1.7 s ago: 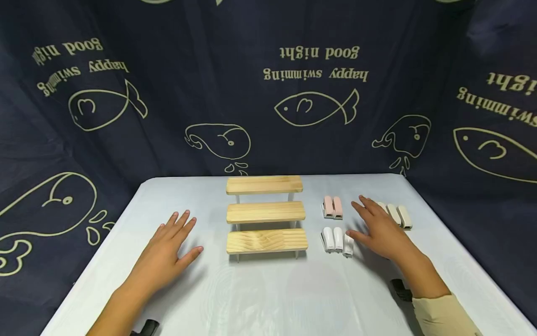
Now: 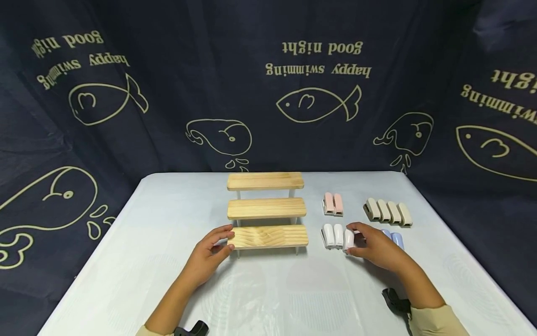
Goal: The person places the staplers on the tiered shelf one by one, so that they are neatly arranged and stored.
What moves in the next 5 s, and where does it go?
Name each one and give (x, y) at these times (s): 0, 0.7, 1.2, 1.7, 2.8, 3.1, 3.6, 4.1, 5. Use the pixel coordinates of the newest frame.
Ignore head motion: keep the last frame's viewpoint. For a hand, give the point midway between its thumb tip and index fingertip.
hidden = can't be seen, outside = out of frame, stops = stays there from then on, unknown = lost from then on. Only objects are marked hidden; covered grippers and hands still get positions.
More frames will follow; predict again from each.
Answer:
white mini stapler: (348, 241) (349, 240) (350, 231) (336, 207) (273, 180) (262, 179) (249, 175) (241, 177) (235, 174)
right hand: (347, 242) (349, 242) (351, 232) (336, 207) (272, 179) (262, 177) (247, 174) (239, 174) (233, 173)

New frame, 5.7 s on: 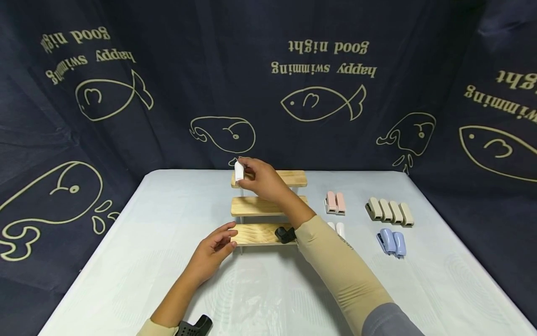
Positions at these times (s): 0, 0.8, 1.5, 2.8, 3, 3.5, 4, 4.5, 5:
right hand: (238, 170) (251, 171) (305, 188) (339, 224) (339, 228) (339, 233) stops

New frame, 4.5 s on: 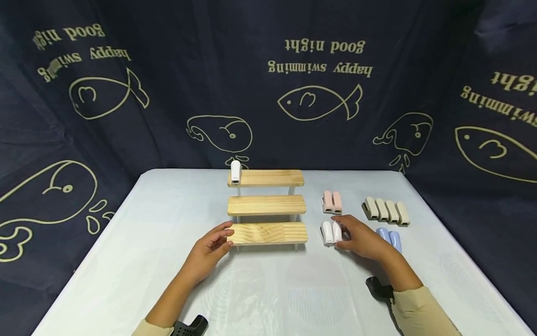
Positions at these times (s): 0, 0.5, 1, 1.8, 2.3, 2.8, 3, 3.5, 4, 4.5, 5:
white mini stapler: (336, 232) (337, 233) (337, 233) (337, 221) (337, 219) (333, 213) (326, 208) (294, 190) (271, 180) (257, 175) (251, 171)
right hand: (335, 232) (336, 235) (336, 233) (337, 222) (337, 218) (333, 213) (326, 207) (294, 190) (270, 179) (255, 174) (250, 170)

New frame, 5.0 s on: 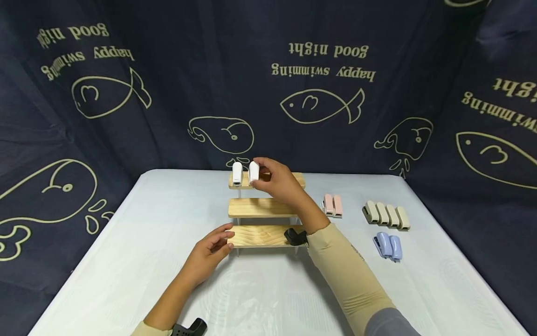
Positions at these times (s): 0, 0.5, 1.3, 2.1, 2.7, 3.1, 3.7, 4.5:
right hand: (252, 171) (249, 171) (249, 171) (260, 176) (293, 191) (313, 205) (325, 224) (326, 236)

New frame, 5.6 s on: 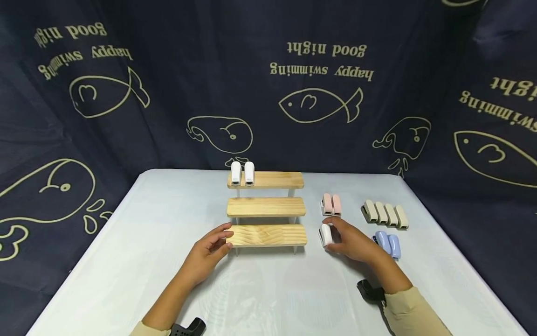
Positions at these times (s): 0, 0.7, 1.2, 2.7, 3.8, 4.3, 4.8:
white mini stapler: (326, 235) (326, 230) (327, 220) (284, 182) (263, 171) stops
right hand: (326, 236) (326, 231) (328, 220) (283, 180) (261, 170) stops

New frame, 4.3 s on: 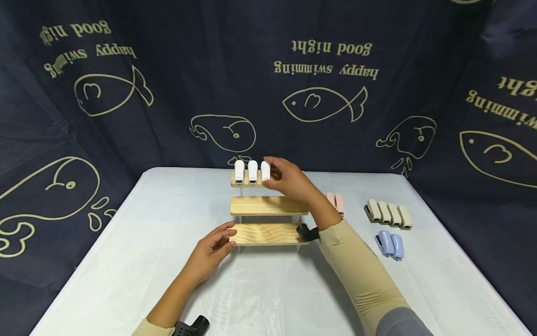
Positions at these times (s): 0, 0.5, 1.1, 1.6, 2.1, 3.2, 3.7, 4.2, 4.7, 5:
right hand: (263, 170) (264, 169) (280, 173) (311, 179) (343, 194) (394, 232) (398, 241) (398, 246) stops

